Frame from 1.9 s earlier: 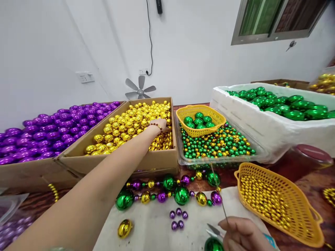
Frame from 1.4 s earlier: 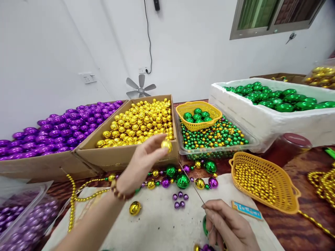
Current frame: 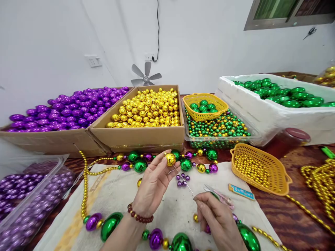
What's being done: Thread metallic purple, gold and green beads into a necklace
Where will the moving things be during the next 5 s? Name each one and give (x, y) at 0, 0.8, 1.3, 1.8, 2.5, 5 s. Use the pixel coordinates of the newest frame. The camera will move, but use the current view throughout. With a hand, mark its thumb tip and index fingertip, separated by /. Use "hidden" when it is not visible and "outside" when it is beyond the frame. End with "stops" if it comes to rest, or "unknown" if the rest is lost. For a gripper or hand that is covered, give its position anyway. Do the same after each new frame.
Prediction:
large gold bead: (170, 160) (210, 181) (220, 179) (221, 182) (200, 188) hidden
long beading needle: (185, 182) (206, 172) (216, 159) (217, 162) (193, 178) hidden
left hand: (167, 159)/(170, 151) (166, 174)/(170, 170) (192, 166)/(196, 167) (210, 127)/(208, 124) (174, 156)/(179, 152) (89, 114)/(87, 112)
right hand: (200, 200)/(193, 205) (213, 192)/(211, 197) (223, 189)/(221, 194) (225, 190)/(221, 197) (210, 198)/(205, 204) unknown

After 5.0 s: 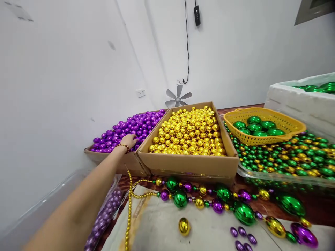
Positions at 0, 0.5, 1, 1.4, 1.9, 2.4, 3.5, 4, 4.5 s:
large purple bead: hidden hidden (207, 201) (220, 212) (222, 213) (225, 214) (258, 250) outside outside
long beading needle: hidden hidden (245, 243) outside outside (251, 249) hidden hidden hidden
left hand: (138, 135)/(137, 133) (143, 133)/(141, 132) (208, 203)/(205, 190) (213, 205)/(220, 201) (217, 208)/(219, 200) (217, 205)/(223, 199) outside/(259, 226) (292, 194)/(295, 187) (276, 159)/(269, 153)

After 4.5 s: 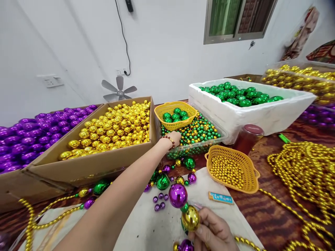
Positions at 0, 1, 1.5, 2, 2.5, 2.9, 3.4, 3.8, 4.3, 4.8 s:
large gold bead: (190, 218) (175, 223) (172, 223) (165, 222) (167, 225) outside stops
small green bead: (184, 208) (159, 213) (154, 216) (150, 217) (149, 230) outside stops
large purple bead: (178, 196) (160, 196) (157, 199) (151, 200) (148, 213) (144, 233) (145, 241) (146, 241) (144, 248) outside
small gold bead: hidden (136, 181) (138, 183) (138, 195) (135, 210) (137, 226) (138, 232) (139, 233) (138, 237) (131, 249)
long beading needle: hidden hidden (147, 192) (141, 199) (138, 214) (127, 227) (126, 233) (126, 234) (128, 234) (129, 223)
left hand: (183, 140)/(181, 138) (132, 182)/(140, 175) (132, 184)/(136, 178) (133, 195)/(140, 188) (128, 211)/(133, 202) (123, 226)/(129, 214) (119, 231)/(126, 220) (119, 233)/(127, 222) stops
right hand: (196, 224)/(194, 230) (183, 227)/(186, 240) (180, 227)/(183, 241) (176, 226)/(176, 234) (181, 224)/(178, 231) (155, 218)/(151, 221) (180, 208)/(175, 200) (193, 207)/(184, 208) (141, 236)/(139, 233) (141, 224)/(136, 231)

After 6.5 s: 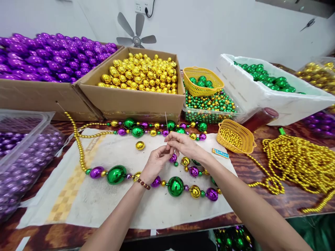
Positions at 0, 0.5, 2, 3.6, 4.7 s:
large purple bead: (173, 158) (173, 158) (173, 158) (165, 143) (174, 148)
small gold bead: hidden hidden hidden (154, 137) (167, 143)
long beading needle: (167, 124) (163, 114) (169, 140) (139, 110) (124, 91)
unfinished purple, gold and green necklace: (175, 186) (175, 186) (175, 186) (183, 186) (182, 185)
left hand: (174, 154)/(173, 156) (173, 155)/(175, 151) (170, 162)/(170, 164) (145, 119)/(140, 116) (133, 103)/(130, 101)
right hand: (168, 142)/(166, 144) (170, 129)/(170, 135) (177, 144)/(176, 147) (212, 161)/(200, 149) (197, 158)/(198, 160)

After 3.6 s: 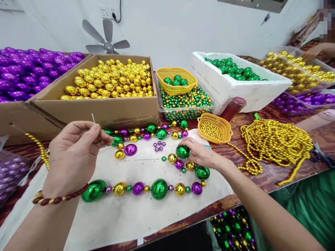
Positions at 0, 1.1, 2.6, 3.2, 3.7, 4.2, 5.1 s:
large purple bead: (131, 150) (139, 154) (130, 167) stops
small gold bead: (120, 146) (133, 150) (116, 167) stops
long beading needle: (94, 121) (66, 106) (93, 136) (114, 144) (143, 156) (146, 160) (106, 172)
left hand: (104, 130)/(98, 127) (83, 116)/(77, 114) (95, 142)/(97, 144) (116, 148)/(118, 150) (150, 158)/(152, 160) (148, 149)/(152, 150) (107, 176)/(115, 165)
right hand: (192, 157)/(178, 148) (175, 157)/(179, 159) (93, 144)/(92, 136) (118, 142)/(116, 144) (150, 155)/(149, 157) (150, 156)/(149, 161) (114, 170)/(114, 175)

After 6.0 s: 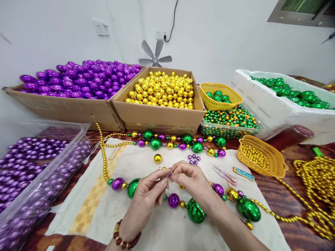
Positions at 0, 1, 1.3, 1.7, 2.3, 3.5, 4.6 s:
long beading needle: (170, 174) (170, 178) (175, 175) (182, 153) (161, 158) (155, 136) (165, 162)
left hand: (168, 179)/(172, 170) (168, 183)/(173, 172) (171, 180)/(181, 173) (175, 159)/(183, 158) (160, 161)/(165, 154) (157, 163)/(162, 158) (175, 119)/(175, 114)
right hand: (173, 175)/(173, 181) (176, 176)/(175, 181) (179, 174)/(177, 176) (185, 145)/(186, 149) (180, 147)/(180, 154) (174, 158)/(174, 162) (180, 172)/(176, 173)

